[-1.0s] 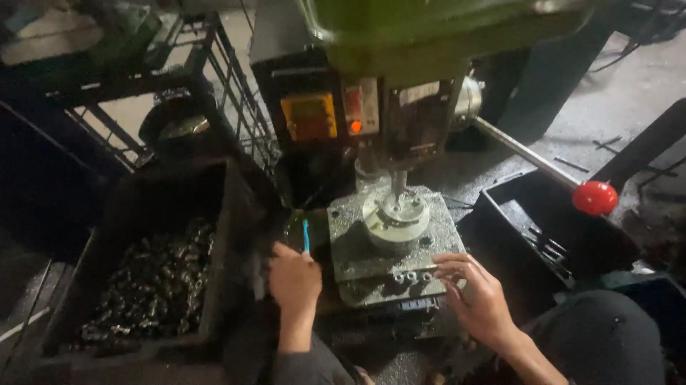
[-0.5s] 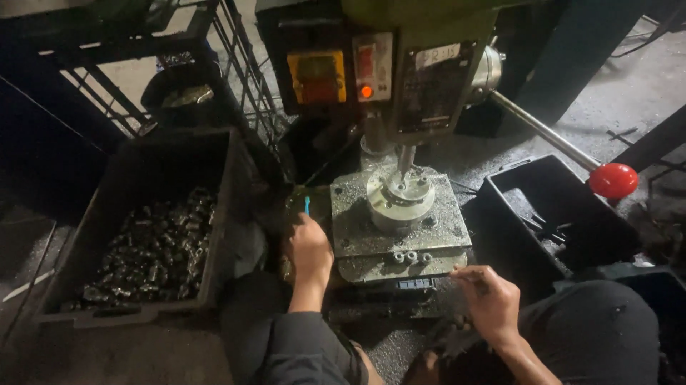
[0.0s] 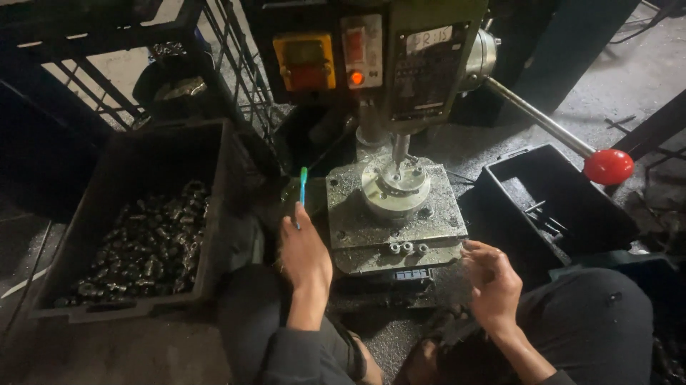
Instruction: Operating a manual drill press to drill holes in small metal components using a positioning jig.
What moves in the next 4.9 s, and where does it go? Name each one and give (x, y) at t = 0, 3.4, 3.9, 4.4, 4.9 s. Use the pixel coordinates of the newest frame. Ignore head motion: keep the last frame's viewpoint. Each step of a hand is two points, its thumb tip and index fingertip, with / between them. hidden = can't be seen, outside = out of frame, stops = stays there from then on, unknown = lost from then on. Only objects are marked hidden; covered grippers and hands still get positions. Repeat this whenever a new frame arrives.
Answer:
blue toothbrush with green head: (302, 195) (343, 203) (305, 206) (306, 201) (302, 193)
drill press feed handle with red knob: (543, 122) (527, 106) (504, 118) (471, 103) (471, 103)
left hand: (301, 236)/(293, 204) (345, 241)/(338, 208) (300, 242)/(286, 199) (305, 225)/(289, 198) (316, 200)/(291, 181)
right hand: (465, 263)/(471, 256) (521, 199)/(580, 173) (496, 217)/(554, 170) (443, 246)/(428, 233) (426, 246)/(414, 243)

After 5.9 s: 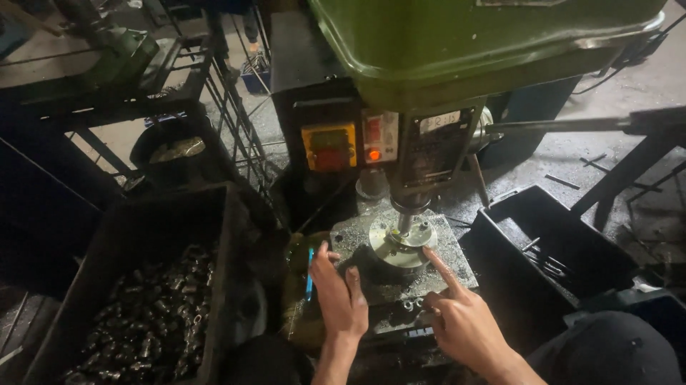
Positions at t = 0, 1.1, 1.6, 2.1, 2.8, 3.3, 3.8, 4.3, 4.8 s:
curved metal jig clamp lever: (407, 244) (407, 244) (407, 244) (407, 244) (411, 244) (406, 242) (418, 250) (425, 249) (413, 253)
small cylindrical metal component: hidden hidden hidden (403, 232) (403, 232) (404, 234) (405, 236) (404, 230) (386, 243)
left hand: (350, 271)/(328, 243) (386, 292)/(374, 273) (379, 297)/(380, 282) (400, 318)/(414, 287) (398, 262)/(404, 231) (372, 248)/(372, 210) (398, 250)/(397, 228) (408, 249)/(399, 241) (411, 257)/(396, 249)
right hand: (435, 315)/(432, 322) (455, 307)/(450, 306) (462, 293)/(447, 293) (466, 313)/(450, 298) (445, 295)/(436, 257) (461, 277)/(474, 260) (451, 277)/(438, 257) (427, 298)/(426, 283) (435, 297)/(425, 288)

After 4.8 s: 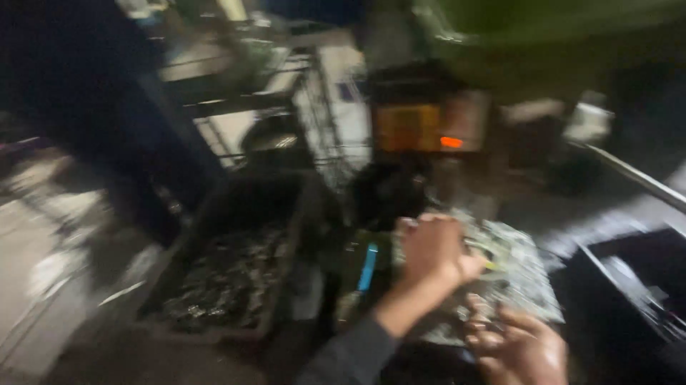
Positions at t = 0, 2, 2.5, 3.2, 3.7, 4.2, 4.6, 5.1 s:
curved metal jig clamp lever: (488, 263) (488, 263) (488, 263) (475, 250) (502, 249) (501, 246) (502, 255) (503, 253)
small cylindrical metal component: hidden hidden hidden (442, 218) (458, 213) (457, 217) (460, 227) (478, 238)
left hand: (480, 259)/(465, 250) (216, 299)/(211, 289) (224, 267)/(211, 245) (444, 232)/(450, 203) (464, 228)/(466, 198) (449, 229)/(459, 200) (460, 236)/(464, 206) (471, 237)/(482, 212)

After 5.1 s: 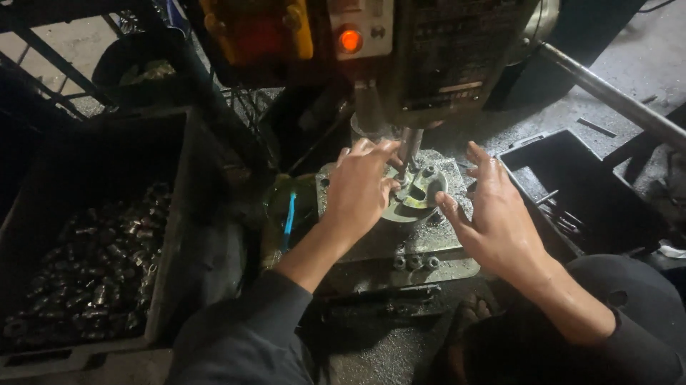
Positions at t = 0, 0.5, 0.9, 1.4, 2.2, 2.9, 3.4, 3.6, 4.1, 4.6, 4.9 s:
blue toothbrush with green head: (289, 216) (289, 216) (289, 216) (290, 216) (291, 215) (292, 207) (284, 205) (283, 198) (333, 205) (389, 213) (389, 214)
drill press feed handle with red knob: (616, 98) (616, 98) (616, 98) (616, 98) (616, 98) (616, 98) (616, 98) (616, 98) (634, 107) (605, 115) (573, 60)
curved metal jig clamp lever: (427, 196) (425, 198) (425, 198) (416, 201) (409, 197) stops
left hand: (392, 178)/(403, 147) (390, 182)/(402, 150) (394, 180)/(398, 157) (313, 165)/(323, 134) (291, 246)/(260, 231) (301, 232)/(279, 216) (290, 245)/(276, 213) (286, 256)/(272, 212) (342, 259)/(328, 220) (383, 241)/(401, 242) (389, 253)/(384, 215)
right hand: (435, 197)/(471, 147) (447, 198)/(455, 161) (451, 201)/(453, 165) (457, 202)/(455, 175) (498, 197)/(494, 186) (512, 300)/(511, 277) (498, 291)/(497, 262) (580, 246)/(586, 211) outside outside outside

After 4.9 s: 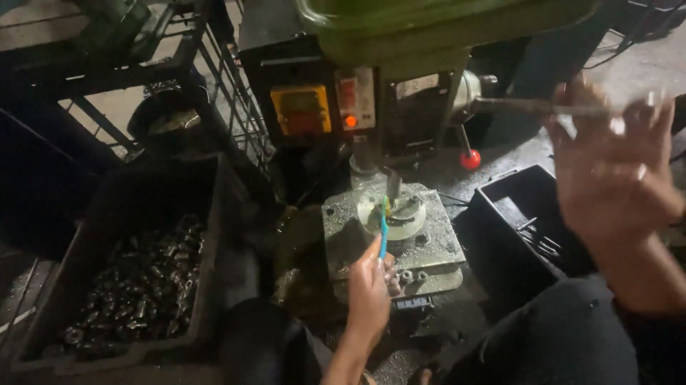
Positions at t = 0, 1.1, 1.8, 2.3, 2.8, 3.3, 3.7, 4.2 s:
blue toothbrush with green head: (384, 232) (303, 231) (302, 237) (298, 244) stops
drill press feed handle with red knob: (466, 134) (484, 144) stops
left hand: (384, 260)/(380, 232) (303, 257)/(300, 237) (306, 242)/(291, 234) (291, 247)/(279, 228) (125, 311)/(119, 317) (146, 303)/(124, 312) (127, 305)/(120, 312) (134, 312)/(117, 322)
right hand: (607, 181)/(644, 111) (501, 232)/(532, 190) (429, 281)/(416, 272) (429, 293)/(420, 286) (424, 286)/(413, 279) (456, 287)/(447, 286) (476, 284)/(466, 281) (481, 279)/(470, 278)

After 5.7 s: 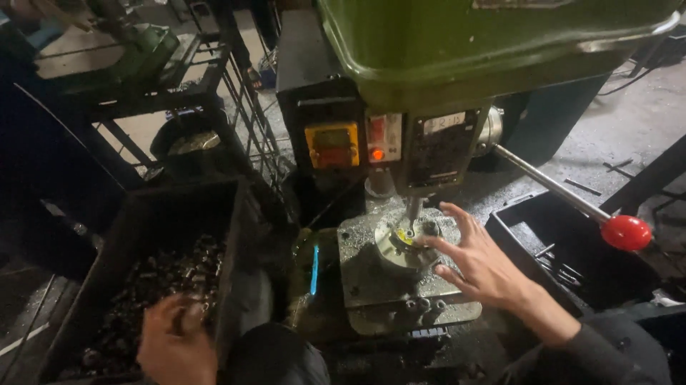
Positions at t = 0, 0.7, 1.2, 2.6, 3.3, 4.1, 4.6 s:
small cylindrical metal component: (411, 232) (411, 232) (411, 234) outside hidden hidden hidden
small cylindrical metal component: (184, 319) (287, 331) hidden hidden (341, 299) (350, 302) (349, 302)
left hand: (199, 304)/(187, 300) (295, 331)/(297, 304) (382, 254)/(399, 225) outside (352, 299)/(345, 283) (355, 302)/(351, 289) (354, 302)/(349, 288)
right hand: (434, 272)/(417, 242) (437, 243)/(442, 202) (449, 303)/(442, 272) unknown

